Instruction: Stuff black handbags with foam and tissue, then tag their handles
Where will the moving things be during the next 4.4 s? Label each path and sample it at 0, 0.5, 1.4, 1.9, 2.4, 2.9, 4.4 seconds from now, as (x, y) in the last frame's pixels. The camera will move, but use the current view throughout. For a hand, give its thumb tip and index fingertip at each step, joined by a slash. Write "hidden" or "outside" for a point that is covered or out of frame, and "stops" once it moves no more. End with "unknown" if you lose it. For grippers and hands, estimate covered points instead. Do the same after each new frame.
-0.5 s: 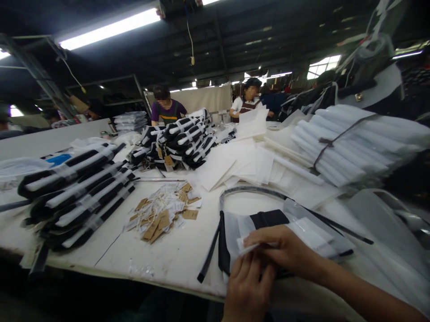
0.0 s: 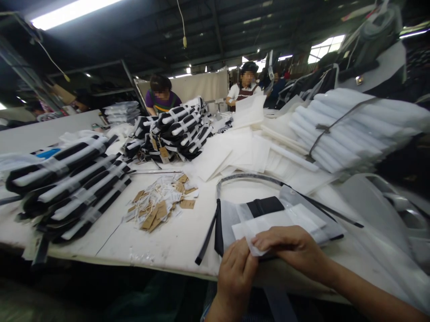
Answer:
translucent tissue strip: (279, 304) (277, 301) (273, 301) (277, 299) (279, 316) (278, 312) (271, 293)
left hand: (254, 258)/(257, 248) (251, 259)/(260, 245) (249, 260)/(259, 246) (247, 260)/(260, 246) (244, 258)/(259, 246) (250, 260)/(261, 247) (245, 256)/(259, 243)
right hand: (266, 248)/(262, 252) (272, 279)/(266, 277) (238, 213)/(232, 212) (292, 296)/(271, 287) (280, 310)/(262, 300) (249, 211)/(246, 207) (286, 294)/(264, 292)

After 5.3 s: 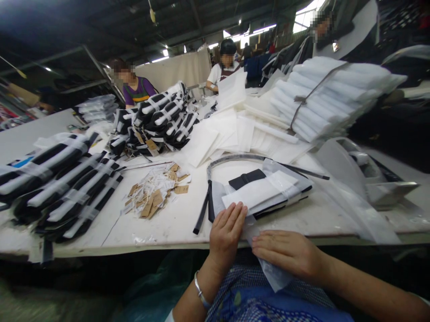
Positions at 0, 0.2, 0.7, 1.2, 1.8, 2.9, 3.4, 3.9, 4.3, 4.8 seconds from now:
black handbag wrapped in white foam and tissue: (259, 191) (259, 190) (256, 190) (254, 191) (249, 191) (247, 197) (252, 193) stops
translucent tissue strip: (268, 259) (265, 252) (263, 254) (245, 230) (233, 201) (237, 200) stops
left hand: (236, 222)/(246, 208) (241, 229)/(245, 208) (243, 220)/(244, 208) (238, 222)/(244, 211) (233, 220)/(238, 215) (231, 229)/(242, 210) (232, 226)/(243, 210) stops
right hand: (270, 259)/(255, 254) (268, 252)/(254, 245) (273, 259)/(257, 253) (255, 228)/(242, 225) (232, 198)/(232, 200) (257, 176)/(254, 171) unknown

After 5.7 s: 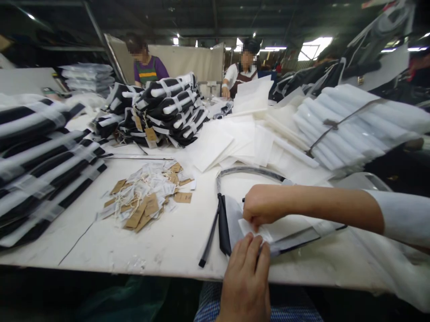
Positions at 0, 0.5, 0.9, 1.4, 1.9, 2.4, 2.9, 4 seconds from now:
left hand: (256, 271)/(269, 245) (265, 272)/(269, 244) (269, 268)/(268, 243) (264, 262)/(267, 245) (260, 268)/(269, 245) (254, 271)/(267, 242) (256, 273)/(272, 247) (193, 210)/(219, 198)
right hand: (255, 229)/(254, 224) (256, 231)/(257, 222) (250, 228)/(250, 207) (240, 211)/(241, 203) (254, 229)/(229, 197) (242, 211)/(232, 205) (257, 188)/(250, 185) (347, 220)/(328, 211)

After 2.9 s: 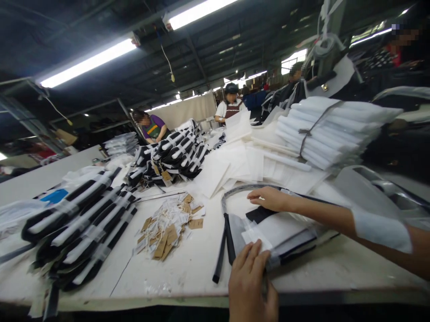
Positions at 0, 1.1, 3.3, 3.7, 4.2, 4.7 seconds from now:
black handbag wrapped in white foam and tissue: (277, 233) (264, 230) hidden hidden hidden hidden
coiled strap in translucent wrap: hidden hidden (215, 138) (213, 139) (220, 146) (221, 149)
left hand: (262, 283)/(269, 253) (190, 226)/(213, 217) (216, 142)/(215, 143) (217, 142)/(216, 142) (220, 145)/(218, 145) (220, 147)/(218, 147)
right hand: (252, 203)/(248, 202) (337, 217)/(320, 212) (235, 148)/(233, 150) (214, 137)/(214, 137) (227, 147)/(228, 146) (233, 146)/(234, 145)

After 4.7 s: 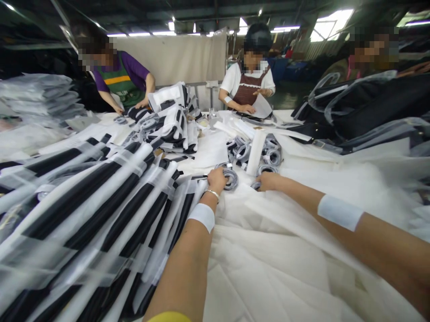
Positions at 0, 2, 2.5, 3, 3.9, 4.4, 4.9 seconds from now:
coiled strap in translucent wrap: (229, 179) outside outside outside outside outside hidden
coiled strap in translucent wrap: hidden hidden (262, 177) (263, 173) outside outside outside
coiled strap in translucent wrap: (258, 183) (324, 291) (327, 288) (328, 288) (327, 285) stops
left hand: (228, 174)/(223, 170) outside/(349, 319) outside/(343, 316) (326, 318)/(336, 316) outside outside unknown

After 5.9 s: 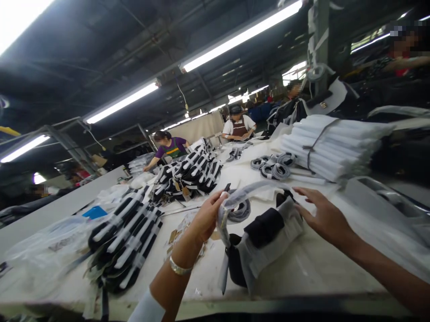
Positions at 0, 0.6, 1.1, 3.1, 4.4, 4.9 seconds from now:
black handbag wrapped in white foam and tissue: (265, 240) (269, 263) (266, 249) (272, 224) (257, 236) (257, 235)
coiled strap in translucent wrap: (237, 207) (239, 214) (241, 211) (244, 200) (243, 203) (242, 199)
left hand: (229, 194)/(232, 194) (227, 191)/(238, 202) (230, 192)/(237, 203) (236, 195)/(231, 194) (241, 195)/(241, 193) (242, 199)/(242, 193)
right hand: (295, 205)/(293, 189) (241, 187)/(241, 190) (243, 182)/(244, 189) (360, 236)/(341, 230) (257, 208)/(261, 216) (249, 199)/(242, 204)

